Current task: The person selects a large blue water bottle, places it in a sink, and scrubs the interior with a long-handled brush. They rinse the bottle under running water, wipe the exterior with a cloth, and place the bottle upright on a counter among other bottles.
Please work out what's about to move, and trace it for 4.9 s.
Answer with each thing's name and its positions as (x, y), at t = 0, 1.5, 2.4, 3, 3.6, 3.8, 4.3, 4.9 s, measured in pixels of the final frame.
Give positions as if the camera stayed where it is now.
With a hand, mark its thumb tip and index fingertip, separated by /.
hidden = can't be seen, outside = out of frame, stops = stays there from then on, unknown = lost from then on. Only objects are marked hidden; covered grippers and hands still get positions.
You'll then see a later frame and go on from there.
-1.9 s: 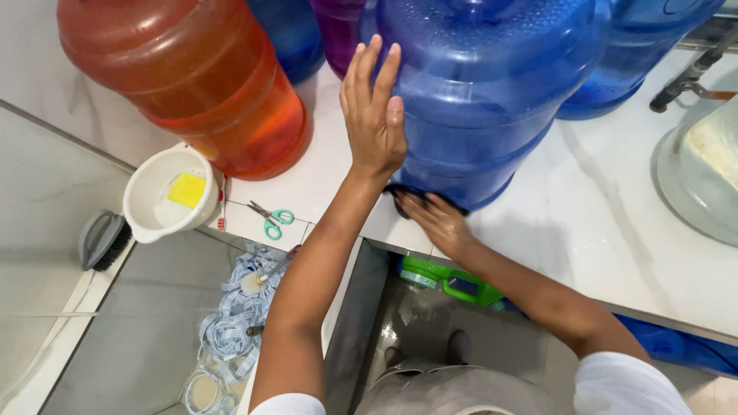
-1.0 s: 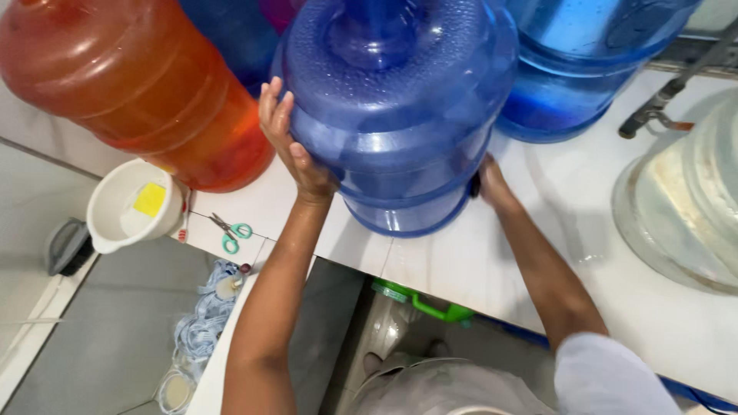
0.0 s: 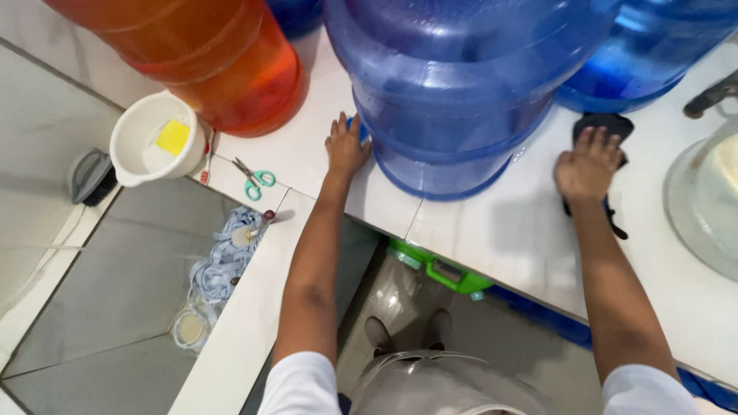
black and blue cloth: (600, 150) (334, 129) (290, 250) (204, 367) outside outside outside (44, 336)
small blue bottle cap: (359, 128) (271, 164) (344, 141) stops
left hand: (369, 143)/(357, 112) (276, 163)/(269, 153) (384, 170)/(367, 144) (209, 387)/(185, 375) outside outside (31, 399)/outside (82, 310)/(46, 308)
right hand: (567, 153)/(586, 128) (325, 155)/(322, 132) (317, 257)/(295, 252) outside/(185, 389) outside (144, 364)/(150, 369) (145, 220)/(153, 224) (123, 235)/(124, 243)

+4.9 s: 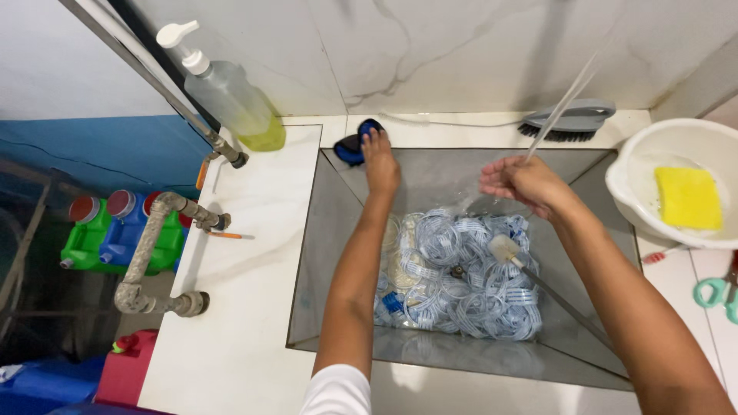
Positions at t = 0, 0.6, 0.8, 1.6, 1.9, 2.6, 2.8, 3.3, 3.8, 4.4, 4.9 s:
black and blue cloth: (359, 143) (497, 213) (486, 168) (493, 205) (505, 205) (492, 244) (509, 241) (574, 288) outside outside outside
left hand: (390, 157)/(382, 128) (494, 169)/(495, 159) (498, 150)/(479, 140) (499, 194)/(511, 200) (525, 230)/(520, 237) (501, 265)/(489, 258) (502, 247)/(497, 229) (605, 274)/(616, 255) outside outside outside
right hand: (503, 171)/(488, 172) (509, 133)/(495, 141) (507, 139)/(481, 142) (494, 184)/(483, 178) (486, 188)/(485, 190) (508, 208)/(491, 223) (544, 219)/(531, 225) (630, 295)/(605, 277) outside outside outside

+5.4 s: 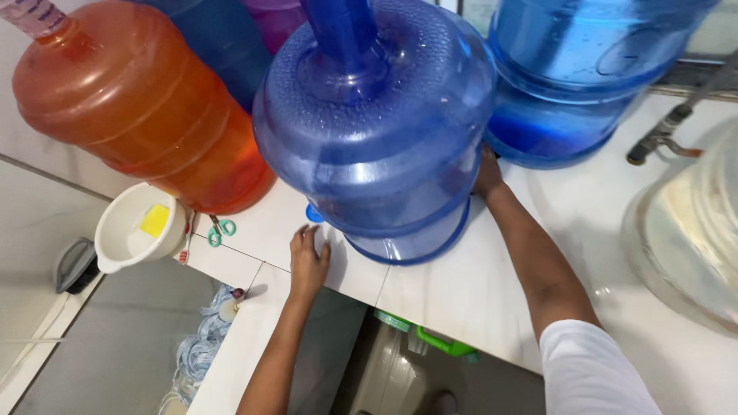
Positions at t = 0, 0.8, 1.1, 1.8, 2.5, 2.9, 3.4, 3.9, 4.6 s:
black and blue cloth: (545, 265) (585, 215) (461, 309) (220, 214) (185, 254) (265, 283) (395, 317) (193, 295) (117, 291)
small blue bottle cap: (315, 212) (333, 208) (320, 209) (192, 268) (141, 317) (206, 248) (265, 221) (168, 253) (110, 301)
left hand: (329, 242)/(318, 225) (340, 210)/(326, 193) (333, 208)/(315, 189) (183, 259)/(205, 248) (140, 303)/(136, 298) (215, 242)/(208, 231) (275, 215)/(271, 199) (176, 237)/(169, 230) (111, 288)/(116, 290)
right hand: (448, 160)/(454, 131) (565, 216)/(605, 197) (485, 298)/(506, 269) (325, 192)/(355, 165) (282, 264)/(280, 230) (367, 270)/(370, 240) (458, 294)/(471, 263) (311, 256)/(309, 229) (261, 250)/(261, 218)

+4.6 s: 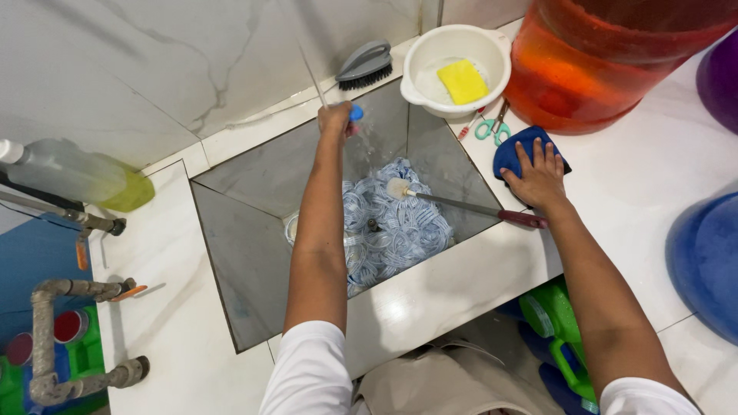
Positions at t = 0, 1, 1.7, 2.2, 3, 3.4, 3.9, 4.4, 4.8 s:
large indigo-blue water bottle: (706, 263) (706, 263) (706, 263) (706, 263) (706, 263) (706, 263) outside outside outside
black and blue cloth: (527, 154) (671, 283) outside outside outside outside outside outside outside
small blue bottle cap: (354, 113) (423, 145) (624, 186) (586, 183) (535, 191) (541, 192) (620, 169) (559, 191) (527, 203)
left hand: (354, 100)/(351, 103) (426, 140)/(424, 133) (631, 174)/(640, 166) (608, 156)/(597, 177) (533, 165)/(542, 183) (531, 172)/(541, 181) (617, 160)/(602, 158) (547, 176)/(554, 176) (512, 185)/(531, 196)
right hand: (497, 169)/(516, 137) (571, 256)/(597, 228) outside outside outside outside outside outside (703, 303)/outside

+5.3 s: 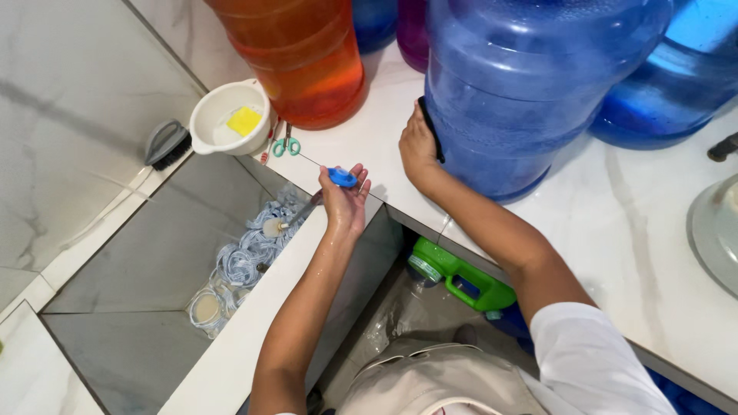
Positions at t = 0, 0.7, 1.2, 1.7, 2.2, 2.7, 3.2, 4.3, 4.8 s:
black and blue cloth: (430, 127) (479, 54) outside (611, 79) (601, 115) (518, 176) (461, 43) (603, 206) (654, 271)
small blue bottle cap: (343, 178) (377, 170) (345, 184) (363, 175) (395, 163) (376, 180) (361, 178) (370, 179) (406, 189)
left hand: (321, 171)/(342, 168) (356, 158)/(377, 160) (327, 172)/(348, 171) (344, 162)/(363, 163) (376, 149)/(394, 154) (357, 167)/(377, 168) (340, 168)/(363, 167) (353, 167)/(376, 171) (392, 174)/(413, 180)
right hand: (410, 138)/(414, 118) (453, 88)/(461, 45) outside outside (593, 107)/(589, 83) (491, 189)/(524, 173) (423, 59)/(419, 25) (569, 216)/(577, 198) (638, 280)/(637, 255)

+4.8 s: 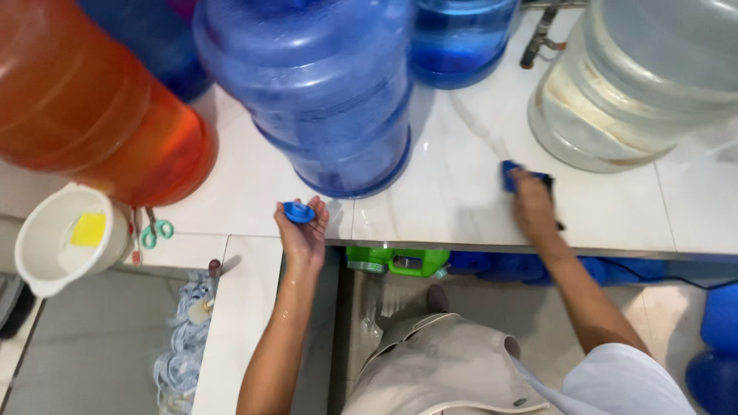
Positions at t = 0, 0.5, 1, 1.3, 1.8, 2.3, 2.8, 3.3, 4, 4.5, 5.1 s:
black and blue cloth: (525, 182) (561, 77) (669, 171) (718, 164) (577, 205) (462, 105) (470, 100) stops
small blue bottle cap: (299, 212) (406, 200) (423, 185) (438, 185) (425, 186) (292, 218) (124, 42) outside outside outside outside
left hand: (277, 206)/(301, 201) (392, 185)/(409, 186) (415, 168)/(428, 174) (428, 168)/(442, 174) (419, 170)/(430, 177) (283, 196)/(297, 201) (70, 29)/(97, 14) outside outside outside outside
right hand: (520, 193)/(509, 174) (545, 90)/(551, 70) (615, 178)/(633, 155) (651, 168)/(693, 155) (552, 226)/(573, 203) (448, 99)/(464, 81) (335, 46)/(321, 30) (319, 47)/(308, 38) (350, 71)/(339, 47) (349, 45)/(330, 34) (377, 47)/(358, 48)

